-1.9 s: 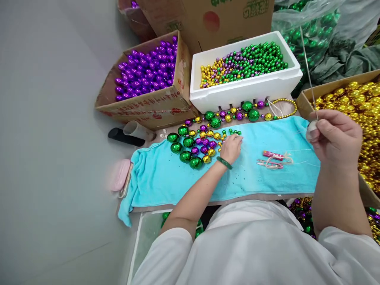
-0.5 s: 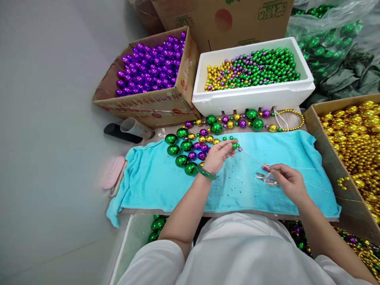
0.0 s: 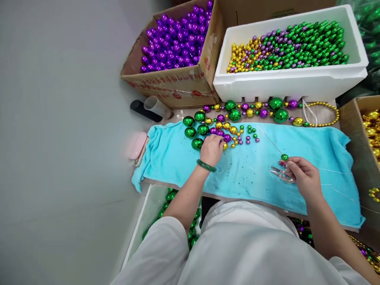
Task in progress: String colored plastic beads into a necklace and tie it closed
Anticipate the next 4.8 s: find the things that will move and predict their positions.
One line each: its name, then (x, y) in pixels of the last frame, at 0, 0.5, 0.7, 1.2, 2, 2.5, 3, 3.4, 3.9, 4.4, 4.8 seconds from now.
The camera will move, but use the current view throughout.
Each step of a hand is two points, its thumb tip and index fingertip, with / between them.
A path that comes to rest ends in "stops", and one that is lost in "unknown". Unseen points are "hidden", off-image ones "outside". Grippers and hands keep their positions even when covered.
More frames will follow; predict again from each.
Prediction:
long needle with white string: (273, 143) (269, 146) (270, 149) (257, 152) (257, 155) (257, 155) (257, 155) (254, 150) (255, 150) (249, 152) (250, 152)
small green bead: (284, 158) (279, 155) (280, 157) (272, 162) (268, 161) (267, 162) (267, 162) (268, 161) (270, 161) (265, 163) (266, 163)
medium purple bead: hidden hidden (229, 137) (230, 135) (238, 141) (240, 146) (241, 145) (261, 155) (262, 155) (256, 157) (257, 158)
left hand: (224, 142)/(225, 139) (231, 141)/(230, 134) (230, 140)/(231, 132) (233, 141)/(231, 128) (243, 148)/(234, 126) (246, 154)/(238, 131) (247, 153)/(237, 131) (243, 150)/(242, 138) (237, 146)/(240, 144) (229, 141)/(232, 136) (229, 141)/(232, 135)
right hand: (289, 162)/(287, 163) (283, 159)/(280, 161) (284, 162)/(281, 163) (279, 167)/(276, 169) (273, 167)/(270, 167) (271, 166)/(269, 167) (271, 165)/(269, 167) (271, 164)/(269, 166) (274, 165)/(272, 167) (270, 166)/(268, 168) (271, 167)/(270, 169)

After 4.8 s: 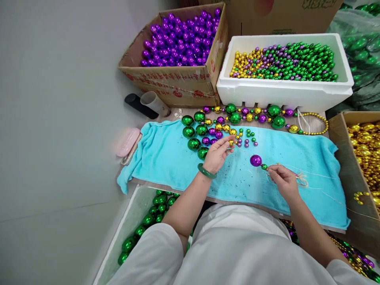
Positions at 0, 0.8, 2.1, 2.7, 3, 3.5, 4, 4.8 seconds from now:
long needle with white string: (249, 155) (249, 147) (238, 155) (238, 156) (239, 159) (238, 160) (238, 161) (242, 152)
small green bead: (264, 166) (260, 161) (258, 167) (260, 168) (261, 169) (256, 167) (254, 168) (257, 163)
medium purple bead: (255, 161) (255, 154) (249, 162) (251, 163) (251, 165) (247, 164) (247, 165) hidden
small gold bead: (231, 143) (250, 148) (242, 157) (242, 159) (243, 160) (240, 161) (242, 162) hidden
large green bead: (203, 153) (203, 149) (209, 149) (213, 150) (214, 149) (227, 155) (230, 158) (247, 161)
left hand: (231, 143)/(234, 137) (214, 145)/(214, 142) (200, 144)/(212, 140) (206, 146)/(216, 147) (210, 151)/(215, 141) (229, 165)/(225, 146) (234, 171)/(230, 148) (235, 140)/(238, 142)
right hand: (269, 171)/(267, 172) (264, 164)/(264, 165) (262, 170)/(262, 172) (264, 171)/(264, 173) (265, 172)/(265, 174) (259, 170)/(258, 171) (255, 171)/(255, 172) (261, 160)/(256, 153)

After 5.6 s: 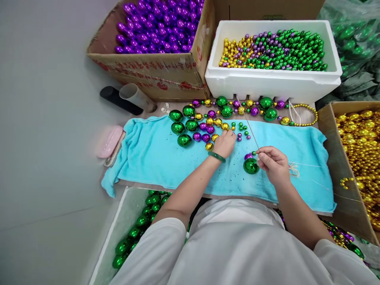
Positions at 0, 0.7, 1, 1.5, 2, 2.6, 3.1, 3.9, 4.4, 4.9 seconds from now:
long needle with white string: (252, 133) (243, 147) (241, 146) (243, 143) (243, 149) (234, 157) (234, 156) (234, 155) (237, 155) (239, 148)
small lilac bead: hidden (221, 129) (221, 129) (239, 137) (250, 157) (244, 162) (244, 162) (245, 161) (246, 161) (250, 157)
medium gold bead: (210, 146) hidden hidden hidden (211, 148) (208, 143) (208, 141) (216, 145) (220, 144) (243, 151)
left hand: (233, 140)/(235, 140) (221, 131)/(222, 125) (222, 132)/(221, 125) (219, 135)/(216, 123) (215, 152)/(211, 144) (206, 141)/(204, 141) (207, 140)/(203, 139) (212, 142)/(210, 137) (215, 144)/(213, 137) (232, 138)/(235, 137)
right hand: (259, 154)/(256, 154) (258, 162)/(255, 161) (258, 162)/(255, 161) (257, 159)/(256, 158) (255, 161)/(253, 160) (248, 166)/(246, 166) (249, 166)/(247, 166) (250, 165)/(248, 164) (249, 164)/(248, 164) (253, 161)/(251, 161)

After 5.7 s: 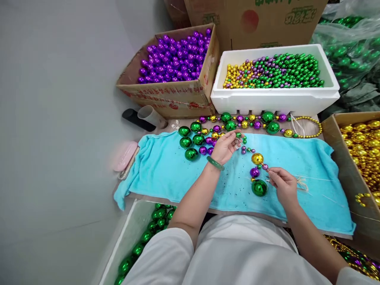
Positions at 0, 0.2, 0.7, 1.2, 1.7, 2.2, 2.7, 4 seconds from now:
long needle with white string: (253, 154) (248, 156) (246, 156) (242, 158) (244, 158) (238, 165) (237, 165) (234, 163)
small lilac bead: (265, 167) (261, 167) (259, 168) (256, 170) (256, 167) (251, 174) (250, 174) (246, 172)
medium gold bead: (257, 159) (253, 160) (251, 160) (248, 163) (249, 162) (242, 167) stops
small green bead: (238, 135) (231, 141) (227, 142) (232, 149) (242, 156) (234, 163) stops
medium purple bead: hidden hidden hidden hidden (212, 149) (213, 148) (211, 149) (224, 156)
left hand: (237, 133)/(240, 132) (230, 139)/(233, 137) (225, 141)/(228, 138) (232, 150)/(228, 138) (217, 153)/(215, 148) (210, 147)/(213, 143) (208, 147)/(211, 145) (219, 150)/(219, 150)
right hand: (269, 172)/(267, 172) (266, 172)/(264, 173) (264, 173)/(262, 173) (258, 173)/(259, 174) (259, 171)/(259, 172) (255, 177)/(255, 177) (254, 177)/(254, 178) (247, 177)/(249, 175)

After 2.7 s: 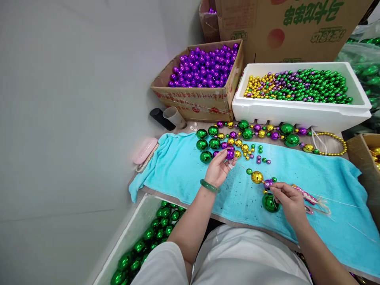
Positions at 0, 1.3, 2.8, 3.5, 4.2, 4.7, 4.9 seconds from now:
long needle with white string: (253, 173) (252, 171) (275, 109) (273, 168) (265, 168) (262, 167) (260, 170)
small lilac bead: (267, 184) (261, 181) hidden (243, 194) stops
medium gold bead: (257, 177) (255, 175) hidden (244, 187) stops
medium purple bead: (229, 154) (242, 161) (247, 167) (258, 181) stops
small gold bead: hidden hidden hidden (252, 155) (246, 148) (271, 176) (269, 177)
left hand: (227, 151)/(229, 149) (239, 155)/(238, 156) (254, 176)/(257, 166) (252, 157)/(253, 155) (244, 150)/(245, 144) (220, 150)/(216, 146) (211, 159)/(206, 152)
right hand: (271, 188)/(270, 189) (265, 187)/(266, 186) (284, 149)/(282, 150) (287, 180)/(283, 178) (279, 185)/(275, 185) (275, 182)/(272, 181) (273, 184)/(270, 183)

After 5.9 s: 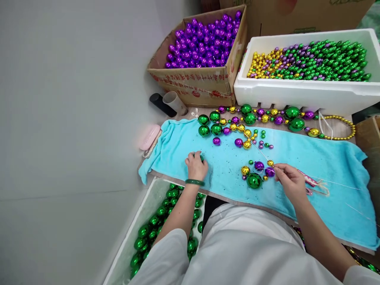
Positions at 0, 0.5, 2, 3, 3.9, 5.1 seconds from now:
long needle with white string: (264, 159) (244, 163) (249, 160) (253, 163) (239, 143) (285, 122)
small gold bead: (270, 163) (256, 172) (255, 167) (256, 169) (249, 159) hidden
large green bead: (200, 158) (225, 145) (230, 147) (230, 155) (241, 149) (229, 150)
left hand: (207, 159)/(203, 151) (222, 137)/(224, 140) (235, 145)/(223, 138) (247, 164)/(228, 142) (235, 137)/(235, 139) (237, 150)/(238, 153)
right hand: (275, 169)/(272, 169) (261, 177)/(259, 177) (258, 171)/(257, 170) (256, 172)/(255, 172) (249, 159)/(249, 157) (316, 107)/(300, 118)

